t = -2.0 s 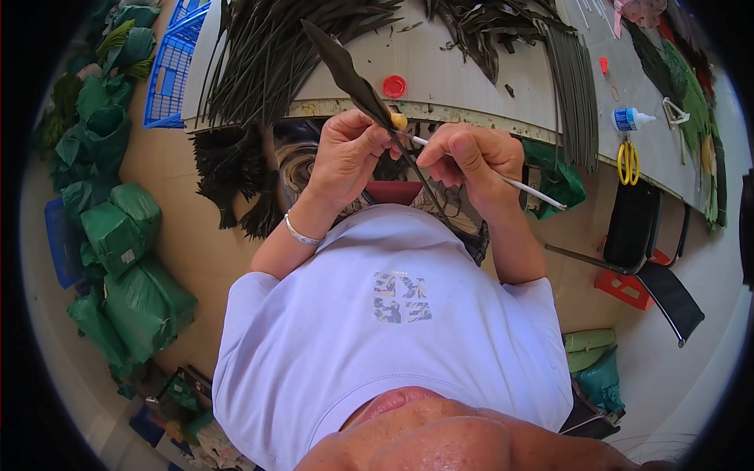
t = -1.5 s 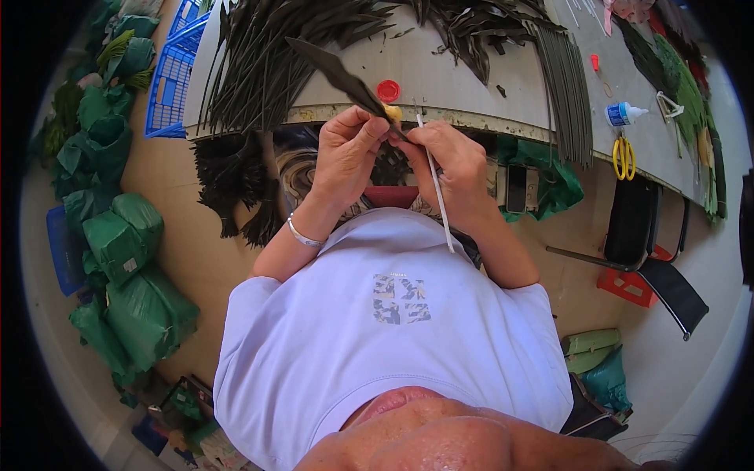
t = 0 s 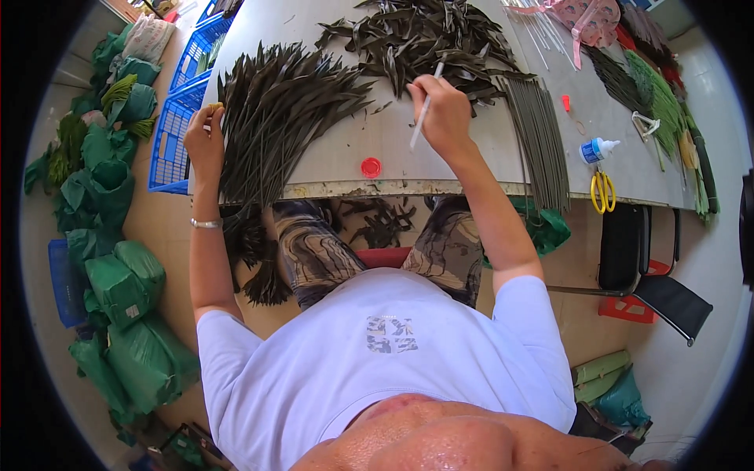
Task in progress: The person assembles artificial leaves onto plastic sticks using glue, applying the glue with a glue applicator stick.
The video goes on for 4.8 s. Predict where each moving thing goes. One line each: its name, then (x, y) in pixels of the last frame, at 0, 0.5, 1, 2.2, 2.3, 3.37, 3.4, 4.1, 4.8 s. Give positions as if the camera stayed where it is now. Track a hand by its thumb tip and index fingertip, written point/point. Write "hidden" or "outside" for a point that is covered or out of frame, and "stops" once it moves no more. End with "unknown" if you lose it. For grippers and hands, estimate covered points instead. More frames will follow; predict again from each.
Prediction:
white glue applicator stick: (426, 104) (443, 103) (474, 117) (468, 122) (468, 133) (488, 141) (488, 141) (490, 147) (458, 133)
small bunch of dark artificial leaves: hidden (403, 83) (425, 100) (438, 101) (438, 102) (445, 98) (445, 98) (439, 112) (417, 91)
left hand: (224, 110)/(220, 108) (305, 126)/(302, 112) (406, 115)/(409, 117) (393, 99)/(390, 84) (396, 100)/(392, 85) (410, 108)/(412, 108) (409, 108)/(410, 108) (429, 118)/(432, 115) (404, 87)/(408, 80)
right hand: (411, 89)/(419, 87) (434, 95)/(428, 88) (457, 100)/(454, 90) (451, 100)/(459, 107) (445, 117)/(458, 125) (453, 113)/(453, 123) (454, 111)/(455, 121) (452, 116)/(453, 125) (427, 122)/(442, 111)

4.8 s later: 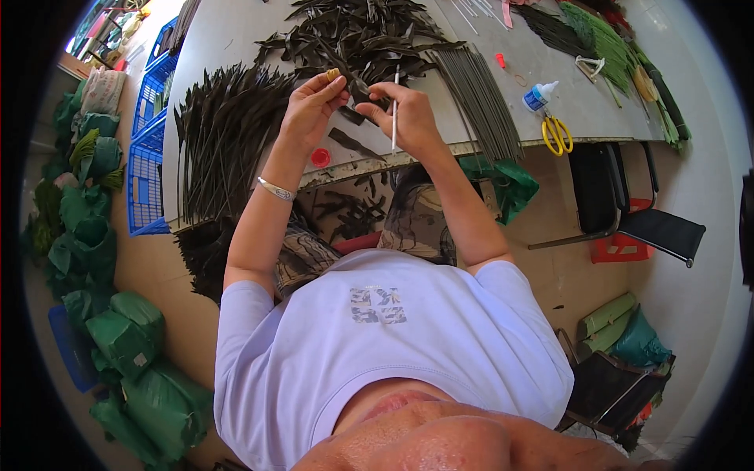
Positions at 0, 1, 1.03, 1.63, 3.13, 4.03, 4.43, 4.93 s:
white glue applicator stick: (395, 108) (461, 97) (463, 96) (436, 208) (368, 208) (381, 190) (381, 201) (378, 203)
small bunch of dark artificial leaves: (350, 80) (331, 128) (330, 130) (332, 134) (297, 161) (283, 165) (282, 166) (296, 155)
dark green plastic stick: hidden hidden hidden (389, 186) hidden (354, 221) (353, 222) (362, 220)
left hand: (338, 79)/(341, 73) (338, 146)/(343, 133) (340, 145)/(344, 131) (342, 154)/(348, 134) (319, 182)/(323, 181) (303, 184)/(306, 184) (302, 191)/(314, 177) (306, 173)/(317, 172)
right hand: (363, 105)/(376, 92) (460, 90)/(464, 91) (463, 88)/(466, 90) (401, 193)/(404, 189) (338, 197)/(339, 190) (352, 177)/(348, 194) (342, 193)/(346, 204) (343, 199)/(343, 198)

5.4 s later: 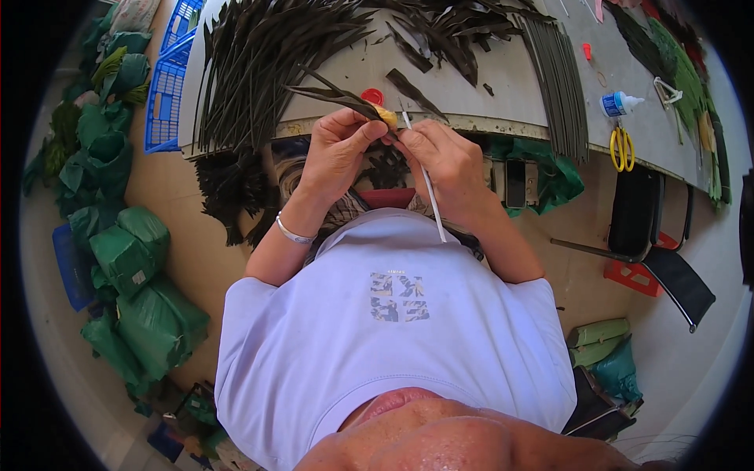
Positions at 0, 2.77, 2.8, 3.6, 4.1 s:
white glue applicator stick: (425, 177) (441, 188) (441, 188) (447, 187) (444, 181)
small bunch of dark artificial leaves: (349, 101) (371, 86) (371, 87) (363, 91) (368, 77)
left hand: (377, 126)/(382, 119) (387, 122)/(390, 98) (387, 122)/(391, 97) (387, 134)/(381, 102) (389, 131)/(389, 88)
right hand: (410, 148)/(407, 135) (415, 153)/(416, 142) (415, 153)/(416, 142) (419, 154)/(423, 144) (420, 147)/(423, 138)

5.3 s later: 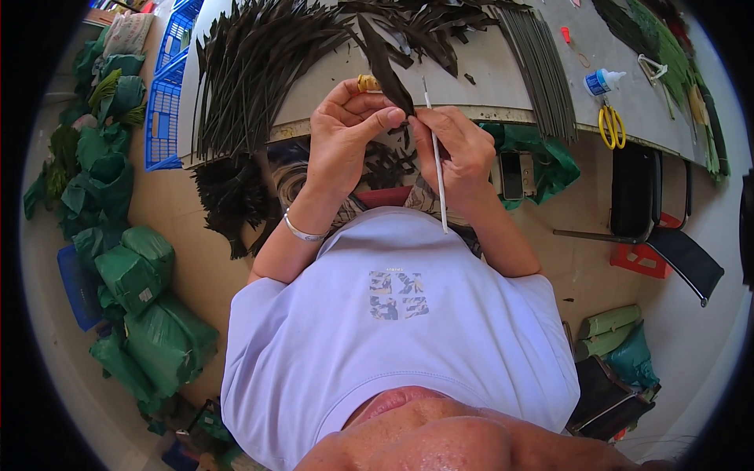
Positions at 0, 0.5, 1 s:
white glue applicator stick: (437, 159) (449, 157) (452, 156)
left hand: (396, 111)/(382, 86) (394, 110)/(381, 82) (374, 112)/(378, 98)

